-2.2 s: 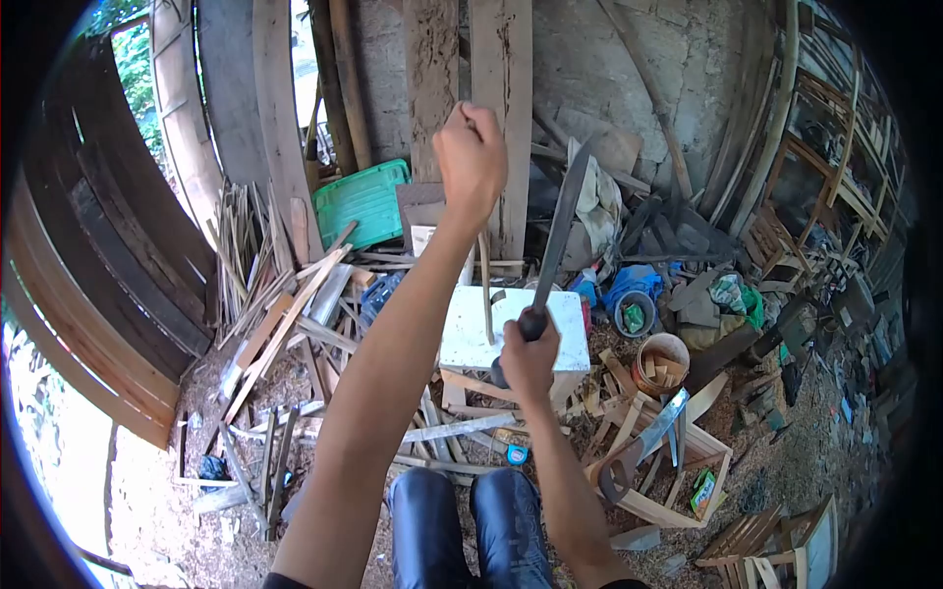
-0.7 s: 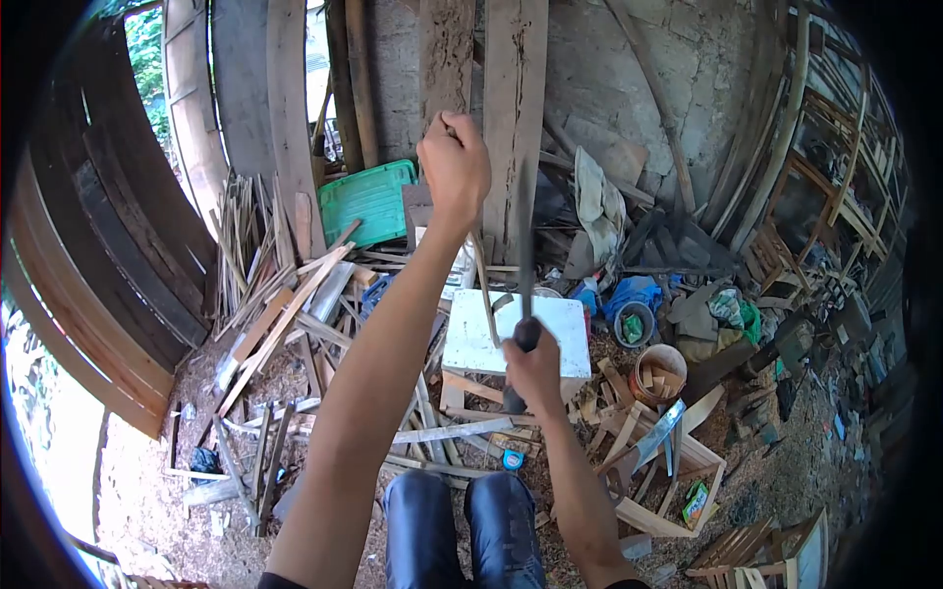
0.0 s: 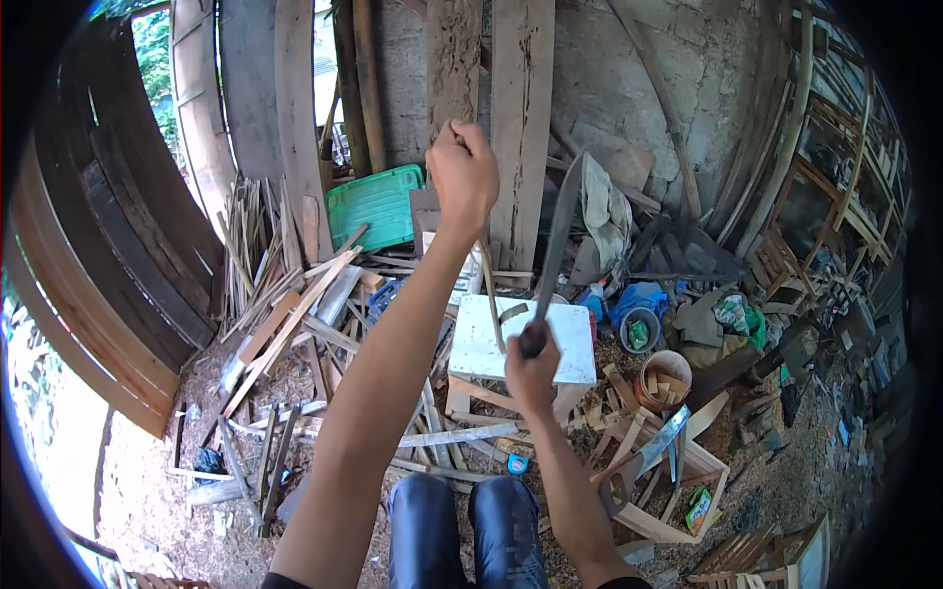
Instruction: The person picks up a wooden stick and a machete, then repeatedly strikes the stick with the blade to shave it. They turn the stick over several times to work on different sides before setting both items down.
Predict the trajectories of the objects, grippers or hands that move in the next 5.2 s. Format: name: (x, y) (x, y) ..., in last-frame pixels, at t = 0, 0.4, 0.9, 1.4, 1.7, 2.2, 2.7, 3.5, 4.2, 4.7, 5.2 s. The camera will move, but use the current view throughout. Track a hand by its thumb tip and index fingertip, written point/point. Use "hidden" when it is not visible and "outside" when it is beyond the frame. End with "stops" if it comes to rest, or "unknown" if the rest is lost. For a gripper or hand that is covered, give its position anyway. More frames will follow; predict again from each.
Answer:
thin wooden stick: (485, 256) (481, 260) (492, 255) (502, 250) (513, 253) (520, 250) (520, 256) (531, 252) (549, 250) (547, 248) (541, 244)
black-handled machete: (548, 280) (522, 312) (522, 344) (525, 344) (559, 286) (543, 330) (540, 331) (551, 332) (540, 363) (570, 319) (587, 303)
left hand: (462, 121)/(472, 142) (441, 125)/(454, 146) (461, 121)/(470, 142) (479, 116)/(485, 144) (500, 118)/(509, 143) (512, 115)/(518, 143) (497, 119)/(505, 145) (514, 118)/(520, 139) (552, 123)/(554, 145) (547, 115)/(549, 142) (532, 113)/(537, 136)
right hand: (514, 335)/(522, 336) (513, 362)/(521, 361) (512, 388)/(516, 391) (507, 385)/(511, 389) (535, 343)/(541, 345) (531, 380)/(536, 380) (533, 378)/(537, 379) (536, 371)/(541, 372) (532, 398)/(536, 399) (546, 359)/(552, 360) (561, 349)/(564, 352)

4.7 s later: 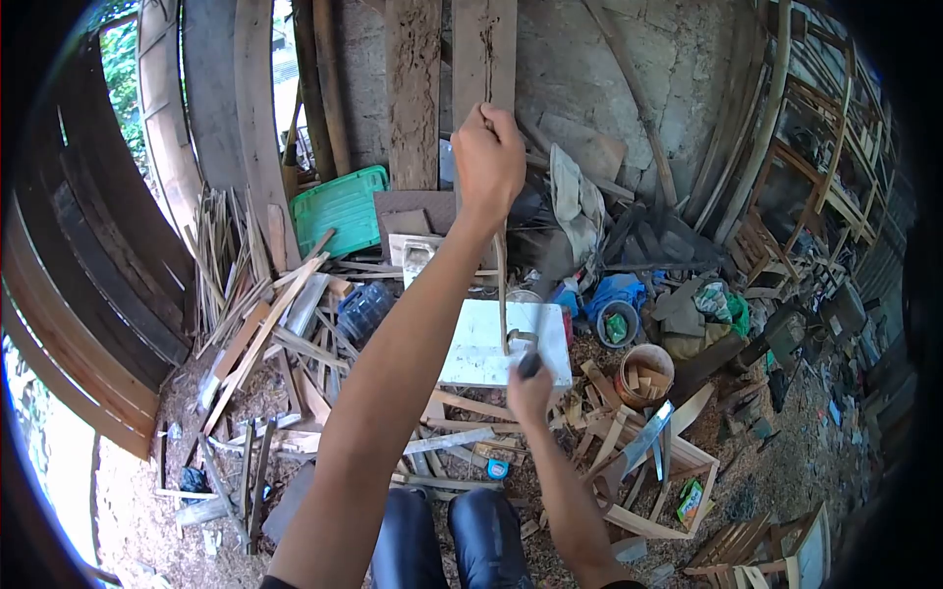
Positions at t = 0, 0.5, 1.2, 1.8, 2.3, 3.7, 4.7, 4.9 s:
thin wooden stick: (500, 250) (492, 247) (496, 249) (507, 248) (510, 246) (490, 241) (445, 268) (407, 299)
black-handled machete: (538, 321) (554, 304) (513, 368) (515, 366) (517, 374) (516, 368) (551, 344) (540, 339)
left hand: (492, 102)/(498, 133) (475, 101)/(484, 127) (482, 106)/(488, 130) (496, 85)/(499, 112) (505, 98)/(511, 123) (469, 101)/(478, 122) (372, 126)/(380, 150) (278, 154)/(282, 178)
right hand: (514, 365)/(520, 365) (528, 354)/(532, 357) (507, 398)/(516, 398) (507, 397)/(511, 402) (512, 397)/(519, 396) (506, 410)/(508, 414) (528, 387)/(540, 381) (528, 395)/(540, 389)

